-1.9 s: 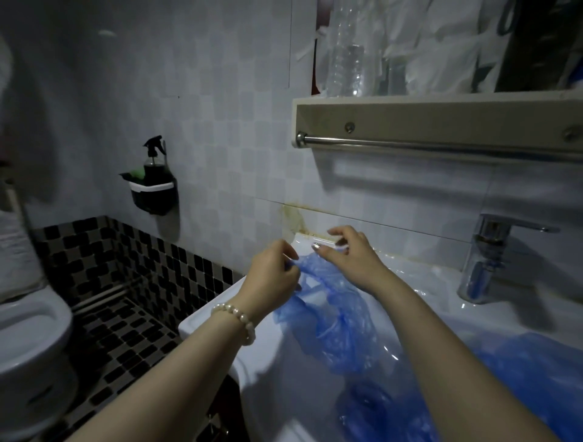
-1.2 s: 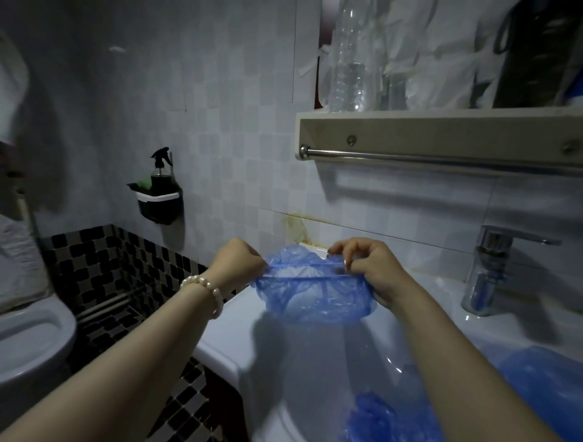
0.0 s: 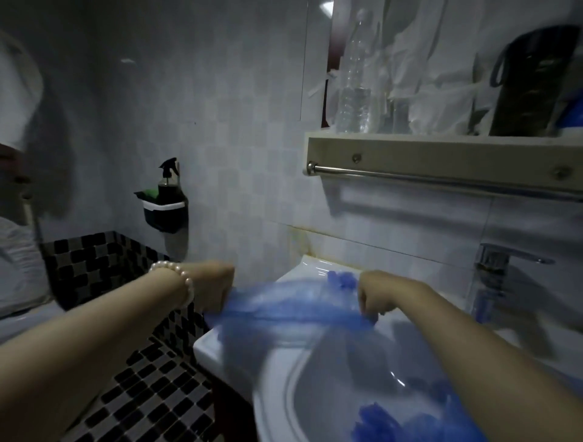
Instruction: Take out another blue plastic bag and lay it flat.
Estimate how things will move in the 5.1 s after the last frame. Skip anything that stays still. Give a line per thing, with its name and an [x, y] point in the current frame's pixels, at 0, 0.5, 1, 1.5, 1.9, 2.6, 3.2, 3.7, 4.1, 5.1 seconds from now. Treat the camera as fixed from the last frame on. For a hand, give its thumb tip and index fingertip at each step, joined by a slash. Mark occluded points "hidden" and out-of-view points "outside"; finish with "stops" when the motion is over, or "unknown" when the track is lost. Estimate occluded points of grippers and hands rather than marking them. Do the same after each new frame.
blue plastic bag: [291, 310] [281, 290] [282, 267] [277, 301] [277, 303] [275, 302] [273, 310] [272, 311] [279, 316] [283, 322]
left hand: [209, 264]/[206, 272] [218, 290]/[217, 294] [221, 289]/[228, 299] [231, 339]/[234, 345] [248, 333]/[259, 330] [251, 328]/[248, 331] [256, 332]/[273, 290] [258, 330]/[271, 304] [253, 339]/[258, 329] [282, 329]/[278, 304]
right hand: [369, 314]/[367, 310] [342, 284]/[337, 290] [339, 282]/[341, 286] [321, 330]/[317, 330] [315, 333]/[309, 337] [310, 337]/[296, 322] [301, 324]/[274, 279] [300, 328]/[276, 296] [311, 322]/[283, 312] [274, 305]/[283, 288]

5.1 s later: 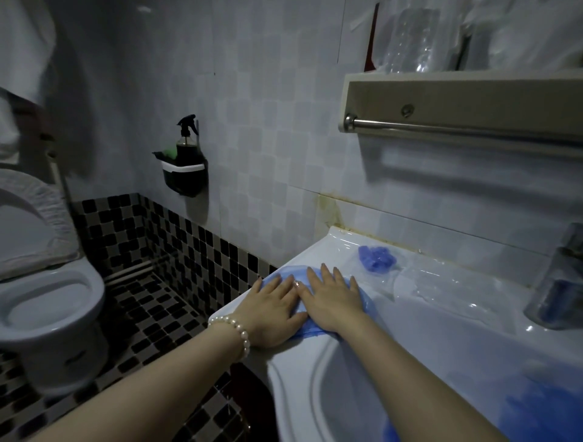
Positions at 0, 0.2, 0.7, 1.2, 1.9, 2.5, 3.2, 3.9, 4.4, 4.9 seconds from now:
blue plastic bag: [308, 301] [305, 302] [297, 306] [302, 298] [300, 301] [299, 315] [290, 309] [299, 300] [300, 298] [300, 290]
left hand: [308, 310]/[303, 280] [308, 311]/[302, 285] [253, 298]/[239, 309] [264, 275]/[255, 283] [259, 301]/[252, 278] [283, 310]/[294, 299] [295, 344]/[254, 291] [316, 342]/[304, 325] [277, 300]/[290, 321] [262, 271]/[266, 293]
right hand: [299, 281]/[309, 263] [299, 279]/[308, 260] [299, 284]/[298, 272] [301, 297]/[293, 276] [298, 303]/[290, 278] [327, 271]/[311, 274] [299, 330]/[298, 280] [344, 335]/[324, 320] [341, 334]/[327, 314] [343, 270]/[337, 285]

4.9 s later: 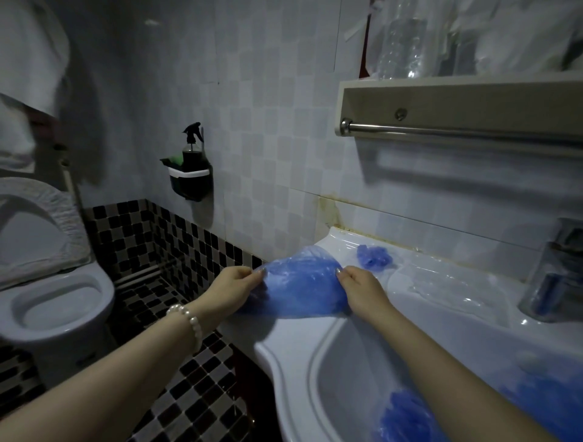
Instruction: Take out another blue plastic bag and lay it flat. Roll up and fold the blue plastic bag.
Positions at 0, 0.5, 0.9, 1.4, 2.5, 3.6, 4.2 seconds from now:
blue plastic bag: [299, 285] [299, 297] [295, 301] [291, 319] [297, 294] [296, 296] [301, 302]
left hand: [263, 268]/[267, 289] [260, 276]/[255, 282] [259, 268]/[259, 268] [304, 295]/[295, 295] [297, 296]/[289, 305] [292, 288]/[291, 269] [274, 308]/[286, 315]
right hand: [340, 267]/[335, 281] [345, 280]/[347, 280] [346, 288]/[343, 283] [333, 299]/[337, 308] [325, 311]/[324, 309] [318, 299]/[314, 267] [330, 301]/[322, 297]

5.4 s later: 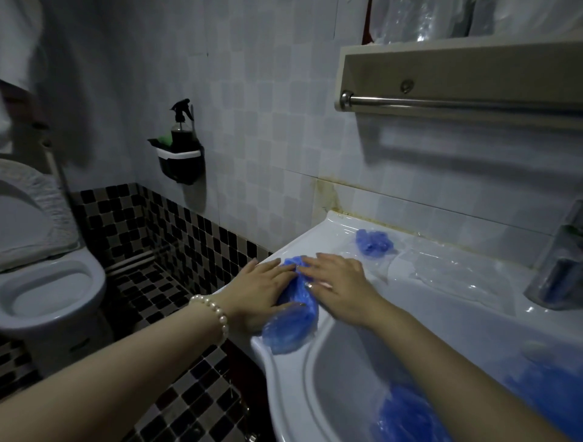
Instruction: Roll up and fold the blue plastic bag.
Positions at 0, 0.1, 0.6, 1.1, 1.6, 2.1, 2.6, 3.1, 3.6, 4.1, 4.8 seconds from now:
blue plastic bag: [293, 305] [292, 300] [293, 297] [297, 296] [298, 297] [299, 298] [299, 291] [301, 291] [302, 287] stops
left hand: [311, 308]/[300, 268] [307, 300]/[294, 263] [307, 298]/[293, 259] [309, 303]/[304, 268] [307, 312]/[305, 266] [312, 316]/[304, 265] [306, 294]/[306, 267] [299, 327]/[305, 270] [297, 314]/[306, 271] [301, 322]/[307, 270] [300, 311]/[306, 269]
right hand: [307, 281]/[294, 262] [304, 284]/[294, 261] [304, 293]/[296, 264] [305, 297]/[303, 262] [289, 366]/[288, 328] [299, 342]/[306, 323] [306, 307]/[316, 333] [298, 324]/[299, 306] [304, 314]/[308, 327] [303, 322]/[300, 316] [296, 320]/[303, 311]

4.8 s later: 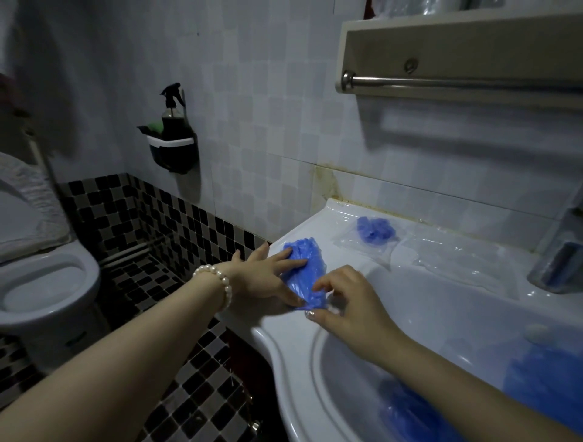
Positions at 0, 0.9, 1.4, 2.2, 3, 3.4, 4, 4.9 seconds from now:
left hand: [304, 300]/[308, 257] [307, 288]/[311, 259] [303, 290]/[309, 256] [302, 281]/[309, 258] [300, 278]/[312, 261] [299, 273]/[311, 262] stops
right hand: [301, 310]/[308, 300] [307, 286]/[313, 300] [314, 303]/[312, 292] [309, 297]/[308, 286] [312, 289]/[312, 280] [318, 262]/[318, 270] [320, 257]/[318, 263] [325, 260]/[321, 263]

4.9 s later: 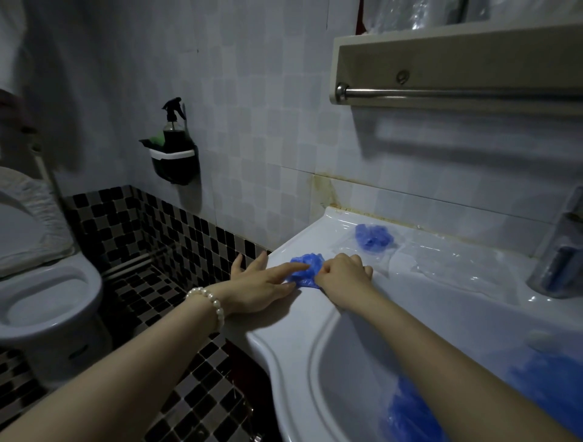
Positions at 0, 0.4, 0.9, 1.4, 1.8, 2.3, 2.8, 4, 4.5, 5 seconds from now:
blue plastic bag: [307, 271] [308, 273] [304, 278] [299, 278] [300, 279] [301, 281] [294, 282] [320, 269] [384, 246] [403, 259]
left hand: [295, 280]/[312, 265] [301, 291]/[300, 277] [298, 293]/[294, 290] [294, 276]/[290, 276] [293, 277]/[289, 276] [294, 276]/[288, 276] [290, 272]/[284, 268] [317, 273]/[308, 284] [374, 250]/[367, 264] [343, 256]/[360, 247]
right hand: [323, 268]/[319, 271] [325, 274]/[327, 285] [318, 281]/[318, 288] [305, 277]/[306, 278] [308, 271]/[310, 280] [308, 261]/[310, 268] [297, 276]/[302, 270] [311, 256]/[322, 271] [377, 253]/[377, 249] [400, 259]/[400, 257]

